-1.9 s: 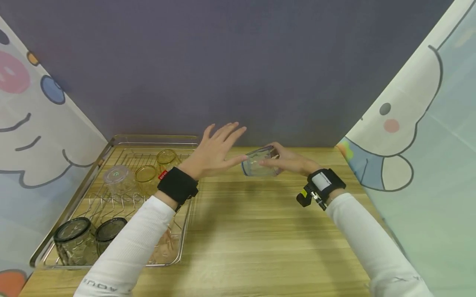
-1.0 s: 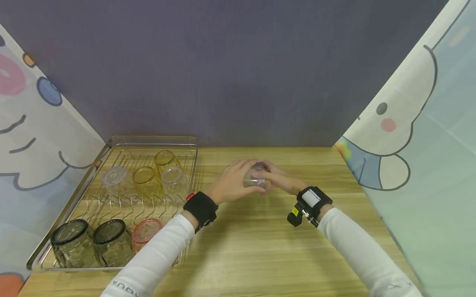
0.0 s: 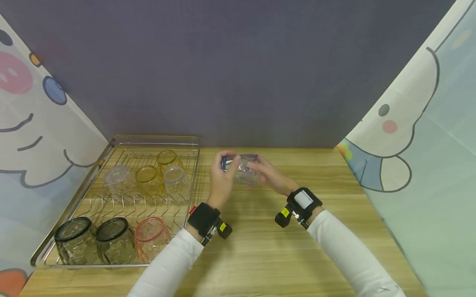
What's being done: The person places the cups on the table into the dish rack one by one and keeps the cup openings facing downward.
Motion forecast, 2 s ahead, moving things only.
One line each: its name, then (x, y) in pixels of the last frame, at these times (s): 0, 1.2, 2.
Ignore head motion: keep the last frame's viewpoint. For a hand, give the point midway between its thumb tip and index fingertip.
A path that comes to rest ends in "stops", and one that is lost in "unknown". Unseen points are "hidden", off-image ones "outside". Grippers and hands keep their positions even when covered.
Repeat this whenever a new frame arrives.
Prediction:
blue glass cup: (241, 169) (220, 163) hidden
left hand: (236, 156) (207, 152) unknown
right hand: (244, 161) (284, 150) unknown

